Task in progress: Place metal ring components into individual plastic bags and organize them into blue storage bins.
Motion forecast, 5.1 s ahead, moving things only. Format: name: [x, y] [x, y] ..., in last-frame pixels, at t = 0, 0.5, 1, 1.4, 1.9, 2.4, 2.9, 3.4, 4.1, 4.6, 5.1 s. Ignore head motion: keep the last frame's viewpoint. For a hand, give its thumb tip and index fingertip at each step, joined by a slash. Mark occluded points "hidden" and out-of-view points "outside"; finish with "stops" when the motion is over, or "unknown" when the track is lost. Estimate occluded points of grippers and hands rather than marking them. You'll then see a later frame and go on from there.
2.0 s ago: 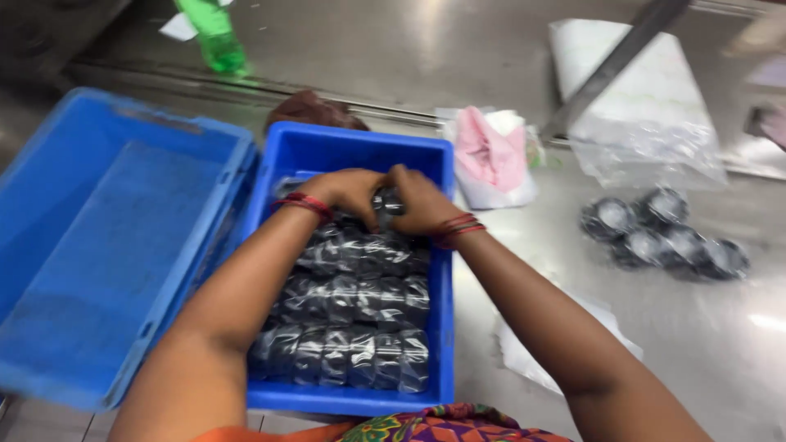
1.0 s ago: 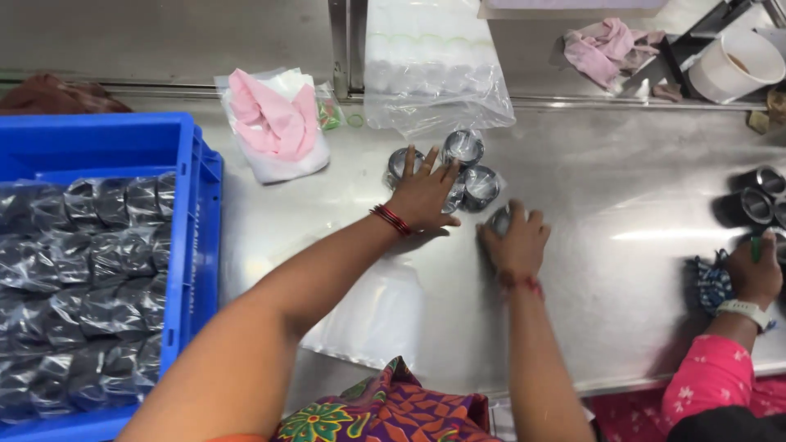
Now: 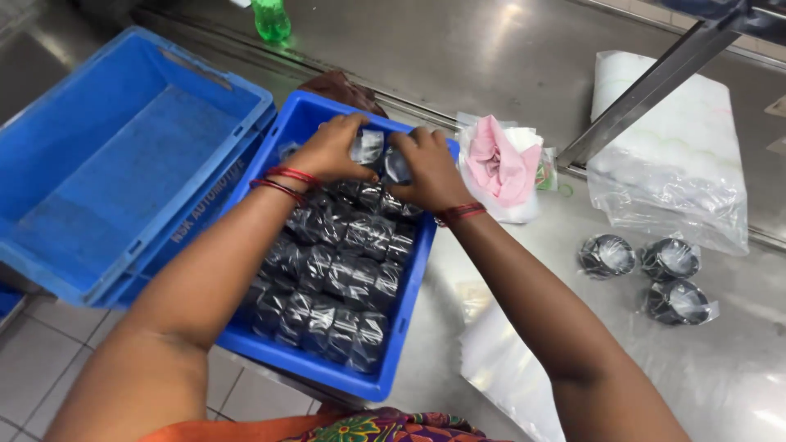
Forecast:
blue bin filled with bagged rings: [338, 246] [338, 246] [338, 246] [338, 246] [338, 246] [410, 245] [388, 259] [377, 264] [287, 307] [159, 341] [91, 363]
bagged black metal ring: [399, 166] [415, 177] stops
bagged black metal ring: [366, 147] [367, 145] [369, 183] stops
bagged black metal ring: [675, 302] [675, 302] [636, 276] [365, 158] [339, 168] stops
left hand: [377, 181]/[369, 121] [376, 159]/[360, 131] [271, 203]/[264, 174] [201, 293]/[197, 268] [80, 309]/[21, 301] [189, 217]/[119, 209] [289, 386]/[299, 383] [324, 368]/[310, 350] [102, 366]/[126, 362] outside outside
right hand: [390, 185]/[393, 135] [599, 243]/[654, 219] [632, 265]/[641, 251] [358, 185]/[365, 132] [420, 202]/[411, 187] [504, 217]/[525, 192] [423, 146]/[457, 148] [398, 138]/[436, 139] [442, 236]/[451, 227] [323, 224]/[338, 211] [169, 235]/[200, 231]

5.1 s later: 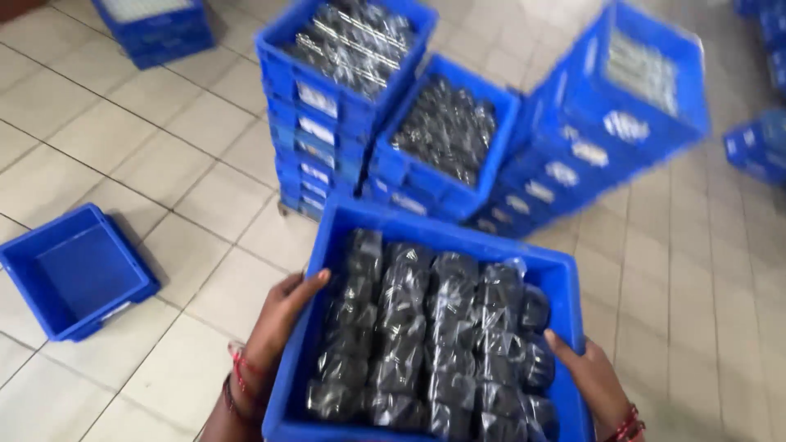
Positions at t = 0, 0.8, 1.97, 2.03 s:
blue bin filled with bagged rings: [430, 331] [400, 345] [352, 175] [346, 173]
left hand: [323, 282]/[329, 288] [277, 401]/[287, 393] [321, 263]/[318, 273] [317, 272]/[318, 282]
right hand: [551, 339]/[550, 345] [483, 266]/[490, 254] [354, 290]/[355, 269] [358, 287]/[355, 266]

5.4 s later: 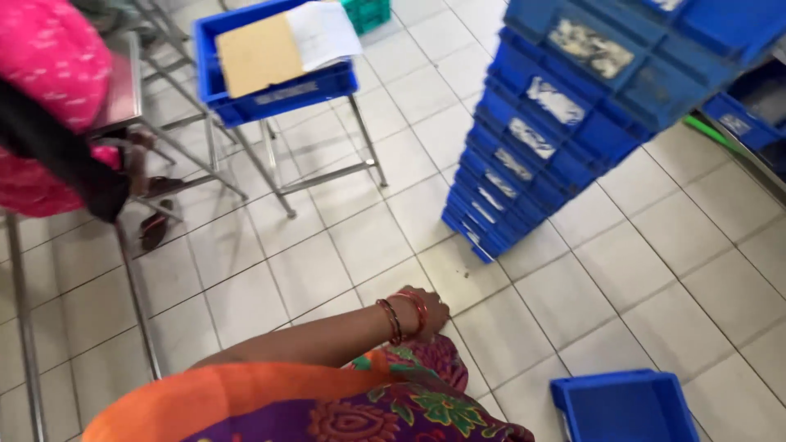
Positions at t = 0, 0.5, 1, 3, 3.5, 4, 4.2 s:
dark blue empty bin: [624, 410] [624, 410] [624, 410] hidden [444, 279] [133, 328] outside
left hand: [431, 342]/[433, 330] [445, 343]/[449, 331] [445, 305]/[467, 286] unknown

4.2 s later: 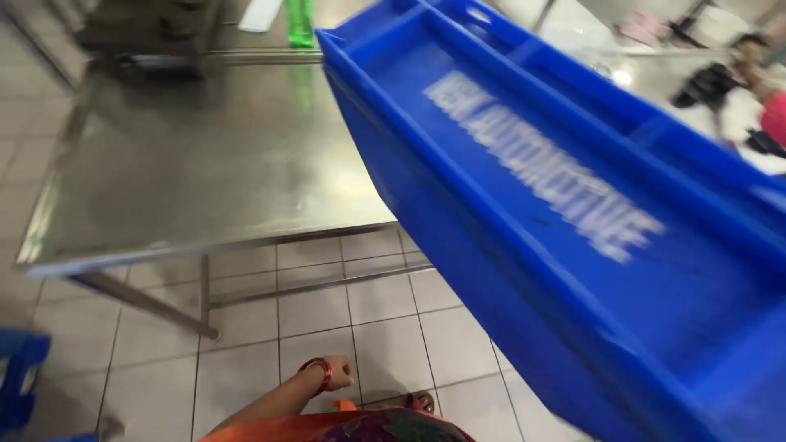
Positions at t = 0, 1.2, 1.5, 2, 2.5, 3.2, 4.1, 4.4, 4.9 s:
worn light blue empty bin: [520, 101] [520, 101] [520, 101] [520, 101] [520, 101] [505, 95] [569, 74] [662, 55] [662, 55]
dark blue empty bin: [553, 215] [448, 135] [431, 131] [387, 120] [351, 115] [381, 109] [381, 109] hidden hidden
left hand: [351, 380]/[347, 373] [310, 248]/[289, 249] [307, 139]/[313, 144] [331, 152]/[305, 141] [345, 120]/[313, 82] [544, 143]/[516, 140] [542, 132]/[509, 118] [587, 109]/[584, 88] [598, 153]/[598, 145]
right hand: [564, 332]/[583, 287] [528, 227]/[540, 193] [503, 214]/[515, 184] [442, 178]/[436, 161] [568, 213]/[560, 210] [603, 202]/[596, 196] [620, 154]/[610, 152] [648, 160]/[639, 160] [670, 136]/[689, 120]

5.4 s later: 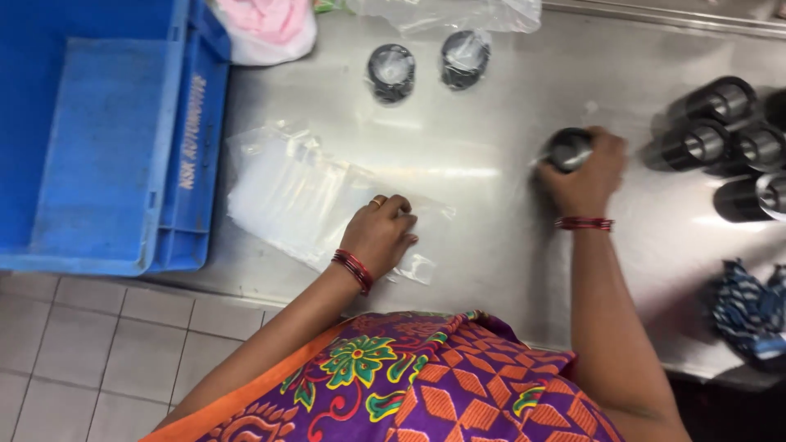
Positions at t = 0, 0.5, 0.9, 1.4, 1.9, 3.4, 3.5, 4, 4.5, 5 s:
black metal ring: [567, 152] [500, 247] [487, 235] [471, 222] [556, 177] [514, 91] stops
small clear plastic bag: [418, 227] [431, 237] [455, 232] [468, 228] [557, 175] [514, 91] stops
small clear plastic bag: hidden hidden hidden hidden [427, 222] [458, 226] [469, 220] [489, 236] [470, 240] [479, 229]
left hand: [410, 240]/[414, 229] [436, 237]/[437, 235] [469, 236]/[469, 232] [450, 227]/[462, 204] [439, 245]/[443, 234] [439, 207]/[439, 206] [438, 204]/[440, 202] [457, 223]/[462, 218] [458, 236]/[476, 217] [464, 241]/[480, 215]
right hand: [545, 167]/[592, 133] [492, 268]/[516, 213] [481, 258]/[479, 215] [479, 230]/[486, 214] [546, 202]/[566, 179] outside outside [477, 249]/[492, 222] [483, 247]/[489, 221] [474, 241]/[489, 219]

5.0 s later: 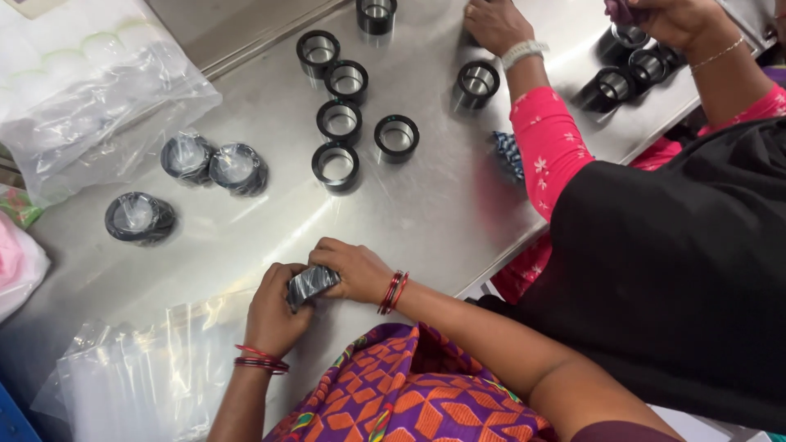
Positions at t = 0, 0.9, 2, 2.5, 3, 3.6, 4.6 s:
right hand: [315, 296]/[315, 269] [308, 235]/[293, 223] [323, 156]/[306, 157] [324, 142]/[314, 135] [401, 289]/[396, 272] [329, 307]/[306, 264] [321, 293]/[324, 269]

